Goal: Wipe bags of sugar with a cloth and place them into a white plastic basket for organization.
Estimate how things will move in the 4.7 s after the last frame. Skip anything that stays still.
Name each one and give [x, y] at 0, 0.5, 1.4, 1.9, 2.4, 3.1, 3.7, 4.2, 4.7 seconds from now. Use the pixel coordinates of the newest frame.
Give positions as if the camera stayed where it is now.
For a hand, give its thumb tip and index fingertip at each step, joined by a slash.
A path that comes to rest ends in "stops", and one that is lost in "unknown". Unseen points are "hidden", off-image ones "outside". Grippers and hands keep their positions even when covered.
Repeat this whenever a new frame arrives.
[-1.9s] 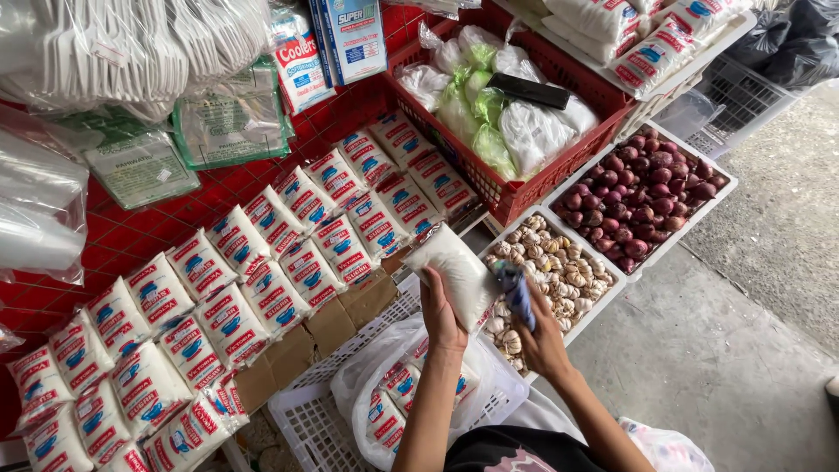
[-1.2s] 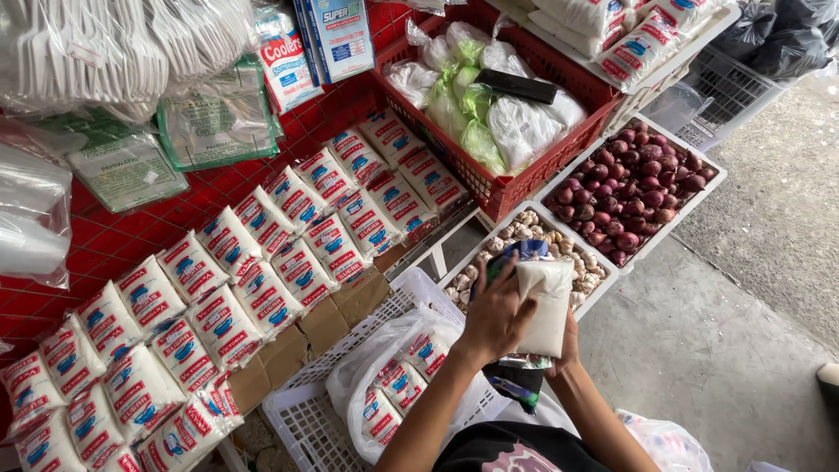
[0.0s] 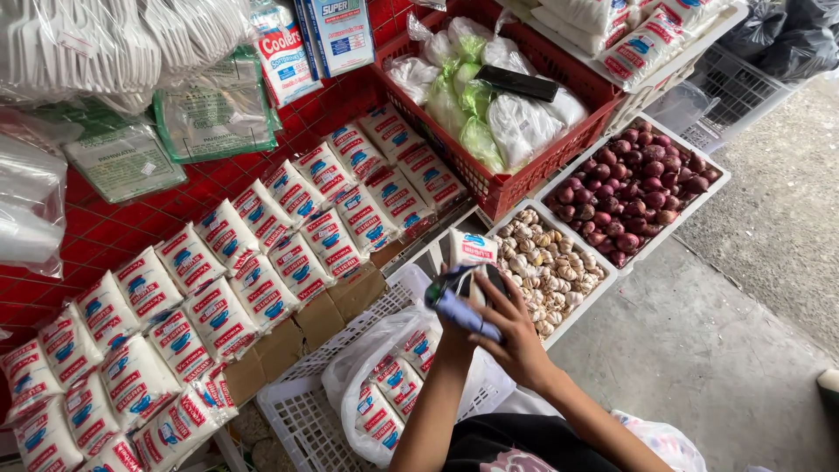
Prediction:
blue and black patterned cloth: [465, 302] [503, 321] [417, 275] [379, 263] stops
Victoria sugar bag: [472, 266] [453, 278] [442, 332] [365, 366] [371, 362] [412, 353] [441, 388] [435, 360] [439, 364]
left hand: [439, 272]/[466, 249] [420, 265]/[453, 241] [410, 313]/[430, 292] [331, 374]/[353, 337] [342, 370]/[358, 343] [387, 360]/[376, 337] [420, 378]/[424, 379] [416, 348]/[411, 351] [420, 351]/[408, 363]
right hand: [468, 336]/[464, 301] [511, 343]/[503, 312] [423, 296]/[412, 267] [379, 306]/[345, 289] [390, 333]/[364, 310] [421, 364]/[413, 349] [450, 383]/[445, 381] [449, 371]/[448, 361] [456, 369]/[455, 353]

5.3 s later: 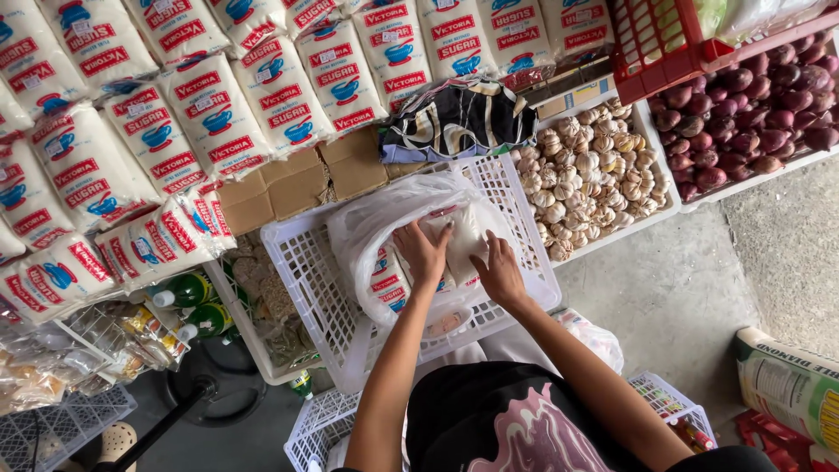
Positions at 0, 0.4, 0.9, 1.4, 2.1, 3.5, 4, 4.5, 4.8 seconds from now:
Victoria sugar bag: [468, 243] [459, 242] [448, 268] [460, 250] [461, 253] [465, 247] [466, 250] [448, 250] [443, 250]
left hand: [453, 228]/[418, 213] [454, 243]/[429, 235] [446, 252]/[436, 243] [459, 230]/[457, 219] [462, 233]/[445, 225] [466, 244]/[444, 221] [470, 242]/[437, 212] [455, 253]/[434, 223] [455, 254]/[433, 222]
right hand: [472, 258]/[489, 228] [466, 258]/[479, 239] [466, 281]/[467, 266] [474, 269]/[466, 265] [475, 273]/[485, 250] [477, 250]/[480, 229] [477, 247]/[476, 230] [468, 216]/[450, 222] [468, 216]/[445, 223]

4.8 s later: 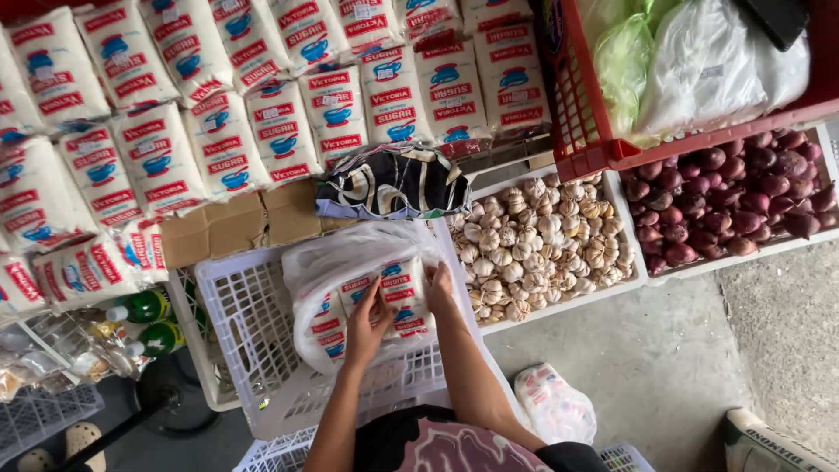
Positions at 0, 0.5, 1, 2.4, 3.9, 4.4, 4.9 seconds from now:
blue and black patterned cloth: [392, 184] [392, 184] [392, 184] [392, 184] [459, 193] hidden hidden
Victoria sugar bag: [426, 16] [426, 16] [426, 16] [426, 16] [426, 16] outside outside
left hand: [397, 310]/[377, 276] [398, 306]/[377, 274] [397, 304]/[375, 272] [404, 313]/[384, 276] [468, 35]/outside [453, 2]/outside outside
right hand: [441, 261]/[418, 266] [438, 266]/[419, 266] [421, 262]/[417, 264] [393, 272]/[405, 249] [483, 231]/[467, 217] unknown

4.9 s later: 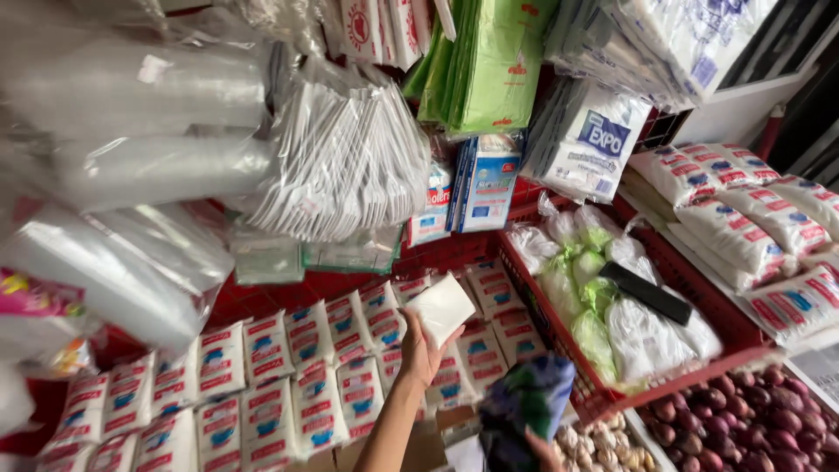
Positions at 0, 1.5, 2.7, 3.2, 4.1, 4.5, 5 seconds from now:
Victoria sugar bag: [440, 308] outside outside outside outside outside outside
left hand: [403, 311]/[431, 297] outside/[508, 468] outside outside outside/[542, 471] outside/[543, 466] outside/[528, 454]

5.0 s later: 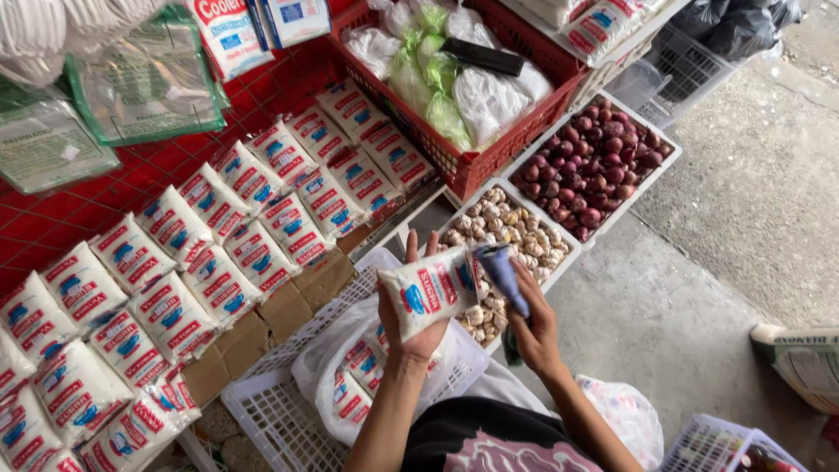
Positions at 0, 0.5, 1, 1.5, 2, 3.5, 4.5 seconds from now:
blue and black patterned cloth: [503, 282] [413, 308] [408, 272] [350, 261] [343, 255] stops
Victoria sugar bag: [430, 291] [448, 289] [380, 324] [328, 374] [348, 375] [358, 383] [359, 384]
left hand: [371, 271]/[412, 229] [415, 282]/[434, 251] [335, 334]/[365, 283] [286, 411]/[305, 341] [320, 374]/[349, 342] [351, 376]/[340, 379] [370, 376]/[341, 361]
right hand: [507, 306]/[509, 273] [415, 348]/[394, 307] [412, 285]/[402, 259] [356, 299]/[317, 286] [357, 346]/[343, 337] [387, 387]/[384, 368] [398, 398]/[371, 357]

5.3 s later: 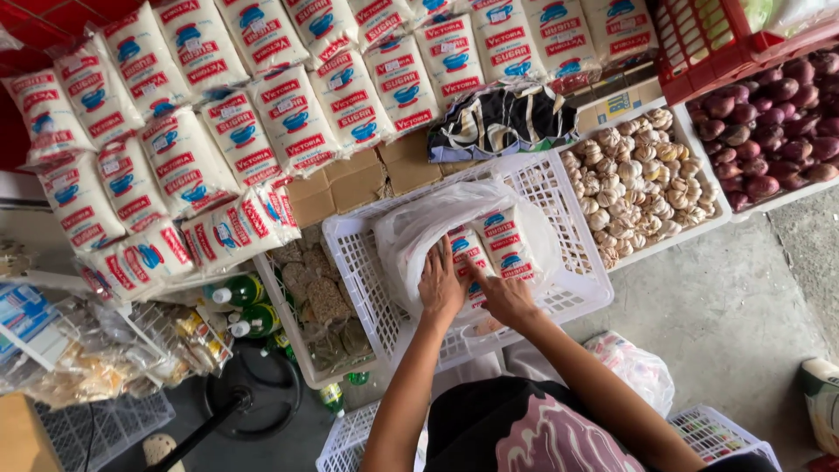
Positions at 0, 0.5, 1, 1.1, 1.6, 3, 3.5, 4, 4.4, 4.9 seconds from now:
blue and black patterned cloth: [503, 122] [503, 122] [509, 119] [507, 129] [545, 125] hidden hidden hidden [580, 106] [585, 163]
Victoria sugar bag: outside outside outside outside outside outside outside outside [508, 8] [620, 137]
left hand: [474, 274]/[442, 232] [489, 292]/[467, 254] [495, 279]/[470, 247] [498, 259]/[483, 239] [534, 151]/[516, 113] outside [513, 7]/outside outside outside [555, 167]/[582, 150]
right hand: [483, 304]/[468, 253] [492, 298]/[479, 260] [512, 168]/[498, 117] [511, 163]/[494, 122] [569, 145]/[558, 120] unknown

